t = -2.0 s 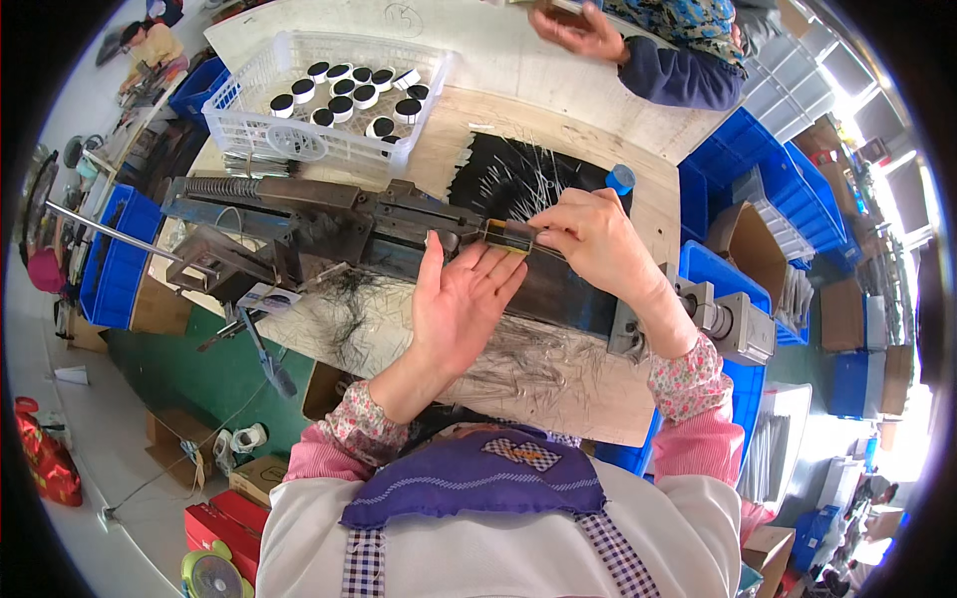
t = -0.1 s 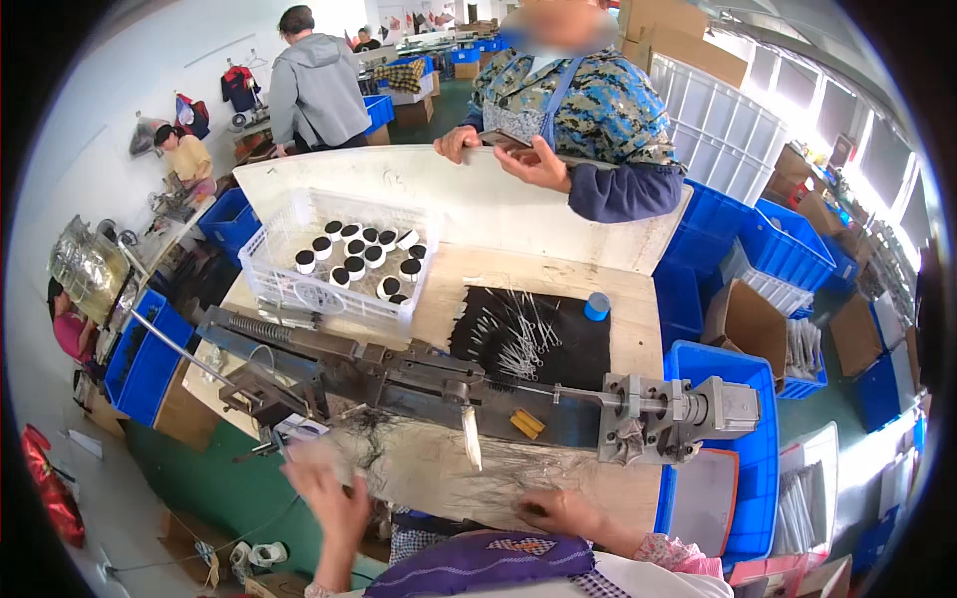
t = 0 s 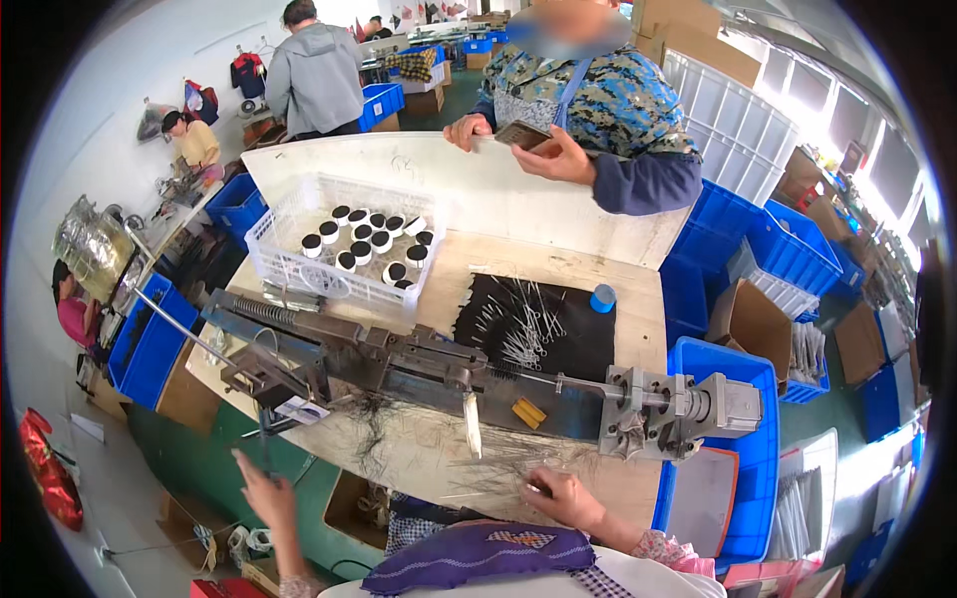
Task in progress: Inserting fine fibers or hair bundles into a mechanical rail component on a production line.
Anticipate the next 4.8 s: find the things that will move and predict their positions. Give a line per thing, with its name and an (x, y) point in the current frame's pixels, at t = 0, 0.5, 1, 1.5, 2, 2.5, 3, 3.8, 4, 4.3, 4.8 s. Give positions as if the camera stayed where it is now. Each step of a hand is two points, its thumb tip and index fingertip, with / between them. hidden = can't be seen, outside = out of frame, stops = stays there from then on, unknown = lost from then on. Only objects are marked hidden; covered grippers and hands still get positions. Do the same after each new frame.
small flat metal plate: (537, 489) (567, 452) (550, 385) (526, 420) (512, 401) (499, 382) (492, 424) (481, 488) (479, 503) (517, 401) (518, 409)
cream clamp lever handle: (473, 425) (473, 425) (472, 418) (393, 395) (393, 395) (393, 395) (453, 416) stops
blue-gripped feeder lever: (268, 453) (278, 483) stops
wire-stem black bristle brush: (505, 375) (505, 375) (515, 375) (507, 396) hidden hidden hidden hidden hidden hidden hidden
wire-stem black bristle brush: hidden hidden hidden hidden (544, 390) (477, 364) (467, 365) (502, 375) stops
left hand: (277, 479)/(238, 449) (446, 489)/(440, 439) (478, 447)/(488, 462) (338, 423)/(350, 443) (543, 400)/(534, 409) (452, 397)/(458, 389) (469, 420)/(473, 412) (466, 443)/(470, 418) (395, 437)/(405, 439) (336, 409)/(352, 414) (267, 463)/(253, 455)
right hand: (524, 494)/(531, 480) (546, 451)/(547, 439) (559, 384)/(549, 367) (546, 405)/(544, 399) (551, 387)/(555, 375) (501, 374)/(493, 363) (490, 373)/(479, 369) (433, 464)/(412, 448) (486, 489)/(462, 466) (529, 409)/(528, 389) (526, 415)/(535, 407)

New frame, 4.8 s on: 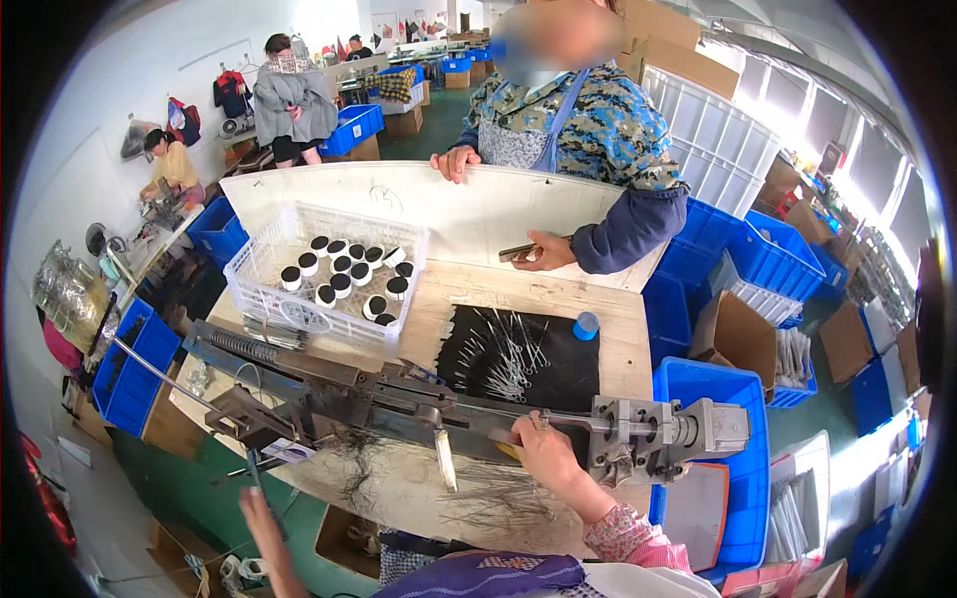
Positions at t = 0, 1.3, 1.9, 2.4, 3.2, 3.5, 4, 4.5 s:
yellow slotted bristle holder: (510, 447) (508, 441) (490, 417) (471, 391) (496, 401) (491, 402) (488, 410) (470, 405)
small flat metal plate: (504, 437) (502, 428) (494, 404) (487, 379) (498, 370) (522, 391) (496, 397) (477, 396)
left hand: (257, 493)/(243, 485) (402, 431)/(415, 447) (502, 415)/(510, 431) (489, 399)/(501, 413) (456, 396)/(517, 389) (452, 398)/(514, 392) (440, 397)/(507, 390) (429, 392)/(490, 396)
right hand: (513, 442)/(521, 434) (515, 436)/(523, 424) (519, 460)/(526, 454) (507, 374)/(500, 369) (509, 378)/(504, 363) (549, 403)/(532, 380) (523, 396)/(515, 388) (509, 400)/(497, 395)

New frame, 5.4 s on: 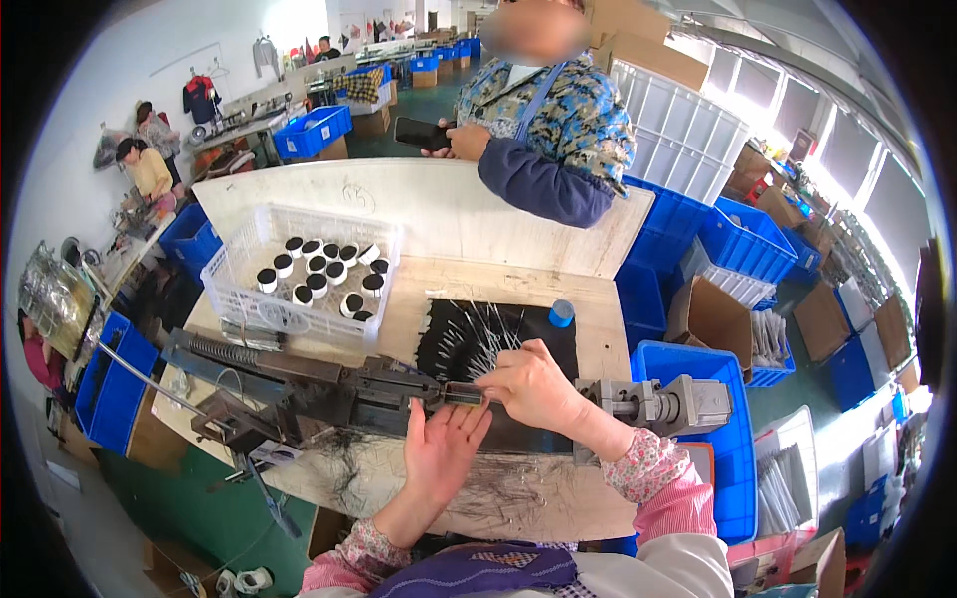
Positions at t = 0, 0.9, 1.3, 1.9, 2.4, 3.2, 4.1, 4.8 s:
yellow slotted bristle holder: (464, 395) (463, 398) (461, 375) (463, 387) (463, 388) (469, 401) (498, 419) (498, 419)
small flat metal plate: (467, 389) (466, 390) (449, 391) (469, 380) (504, 376) hidden hidden (551, 488)
blue-gripped feeder lever: (281, 517) (281, 517) (281, 517) (281, 517) (281, 517) (281, 517) (247, 499) (271, 514)
left hand: (412, 397)/(469, 390) (413, 401)/(469, 394) (410, 387)/(464, 384) (409, 390)/(473, 381) (407, 393)/(464, 383) (442, 401)/(466, 398) (265, 519)/(220, 498) (532, 500)/(537, 444)
right hand: (490, 392)/(483, 386) (490, 394)/(482, 388) (486, 386)/(473, 383) (495, 381)/(488, 377) (523, 392)/(514, 359) (521, 483)/(515, 462) (501, 522)/(508, 515) (569, 474)/(570, 462)

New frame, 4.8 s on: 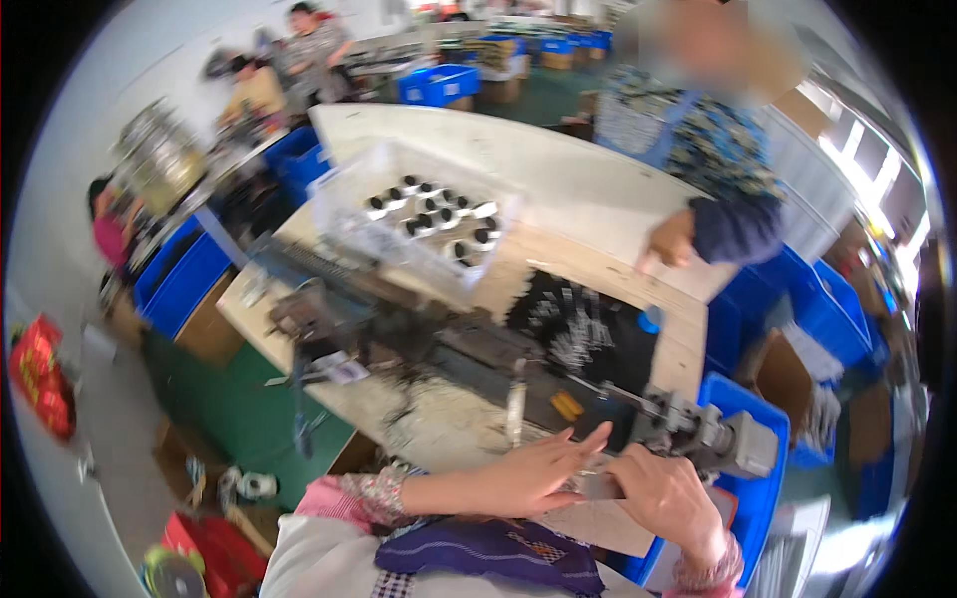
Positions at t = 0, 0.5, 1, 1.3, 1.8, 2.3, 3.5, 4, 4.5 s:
small flat metal plate: (600, 486) (592, 392) (568, 410) (570, 397) (571, 375) (546, 368) (562, 403) (557, 398) hidden
cream clamp lever handle: (516, 413) (511, 413) (453, 373) (453, 373) (453, 371) (454, 369) (509, 406) stops
wire-stem black bristle brush: hidden hidden hidden (598, 429) (559, 357) (528, 361) (553, 367) stops
left hand: (575, 493)/(604, 439) (517, 435)/(521, 457) (388, 369)/(399, 385) (575, 436)/(573, 444) (544, 361)/(550, 356) (468, 359)/(482, 383) (381, 366)/(397, 378) (473, 378)/(476, 390) (563, 370)/(566, 390)
right hand: (621, 478)/(627, 466) (608, 398)/(606, 386) (595, 401)/(589, 389) (609, 335)/(618, 339) (575, 373)/(575, 366) (540, 368)/(539, 361) (570, 409)/(577, 406) (561, 406)/(574, 390) (571, 421)/(580, 412)

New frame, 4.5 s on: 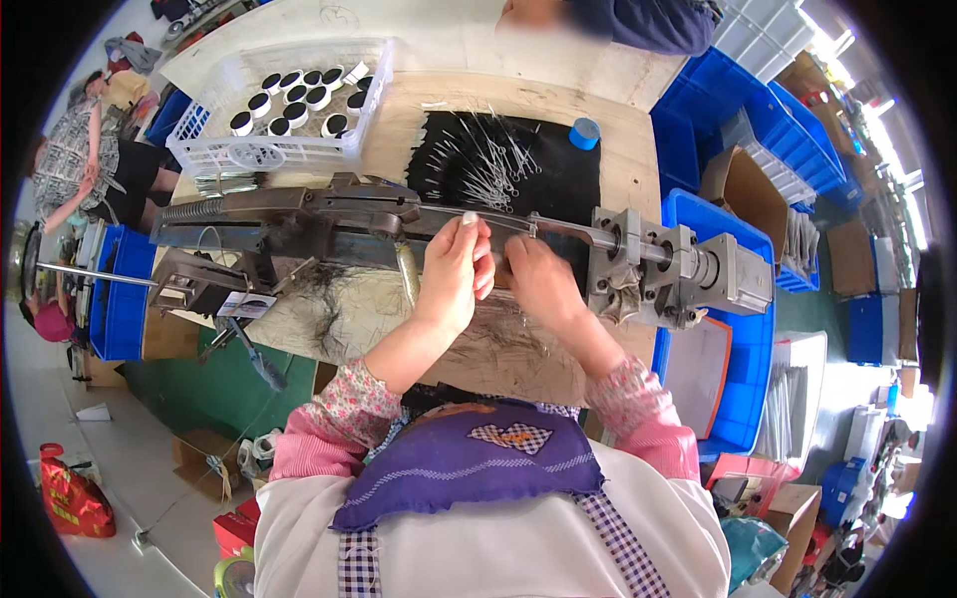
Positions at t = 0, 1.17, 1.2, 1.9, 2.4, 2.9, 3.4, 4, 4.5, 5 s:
small flat metal plate: hidden (488, 142) (488, 150) (477, 177) (469, 197) (468, 201) (458, 197) (447, 197) (459, 196) (484, 200)
left hand: (473, 213)/(485, 235) (372, 204)/(445, 190) (377, 206)/(450, 197) (392, 213)/(451, 207) (392, 221)/(461, 209) (397, 219)/(464, 204) (392, 209)/(465, 201) (391, 216)/(456, 200) (391, 210)/(460, 196) (384, 211)/(452, 207)
right hand: (510, 268)/(517, 255) (502, 160)/(496, 119) (504, 173)/(489, 130) (474, 223)/(451, 200) (499, 201)/(485, 194) (498, 203)/(485, 196) (500, 203)/(486, 195) (480, 199)/(464, 193) (492, 198)/(480, 192) (517, 222)/(507, 184)

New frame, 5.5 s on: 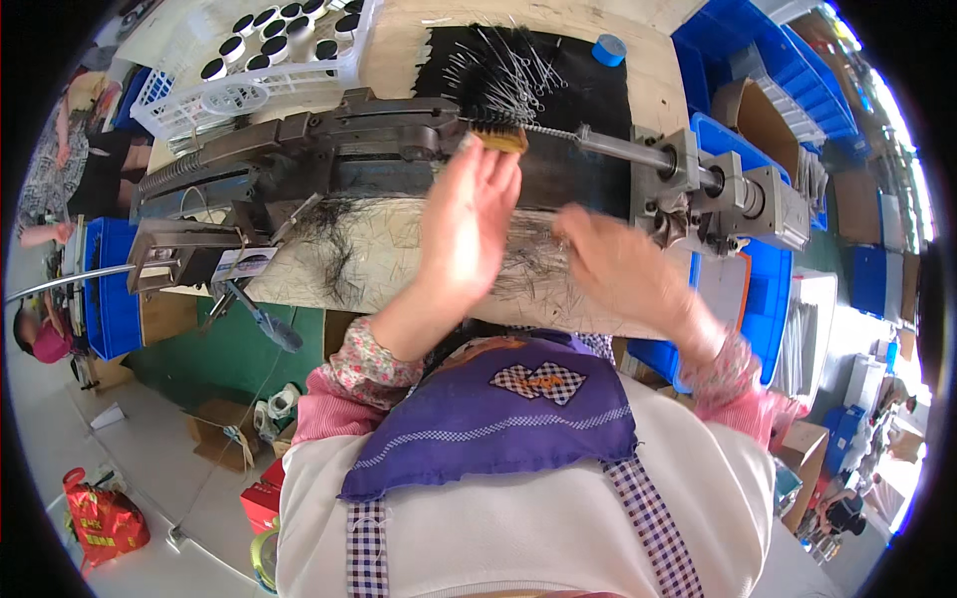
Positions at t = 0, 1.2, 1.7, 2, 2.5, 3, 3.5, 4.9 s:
yellow slotted bristle holder: (501, 141) (546, 188) (546, 188) (546, 188) (546, 188) (546, 188) (546, 188) (528, 197)
small flat metal plate: hidden hidden (608, 163) (567, 165) (563, 151) (559, 138) (479, 117) (530, 184)
cream clamp lever handle: hidden (472, 218) (472, 218) (473, 185) (346, 201) stops
wire-stem black bristle brush: (498, 124) (498, 124) (533, 137) (526, 147) hidden hidden hidden hidden
U-shaped metal wire: hidden hidden (447, 224) (496, 179) (413, 274) (539, 135) (447, 116) (491, 147)
left hand: (462, 144)/(490, 137) (447, 295)/(414, 221) (433, 253)/(450, 248) (515, 221)/(542, 261) (393, 280)/(422, 315) (540, 160)/(524, 162) (439, 187)/(473, 212) (281, 233)/(309, 237)
right hand: (572, 251)/(568, 222) (640, 233)/(647, 223) (615, 159)/(606, 132) (589, 163)/(571, 138) (579, 118)/(575, 106) (564, 145)/(564, 131) (470, 127)/(472, 116) (540, 190)/(547, 184)

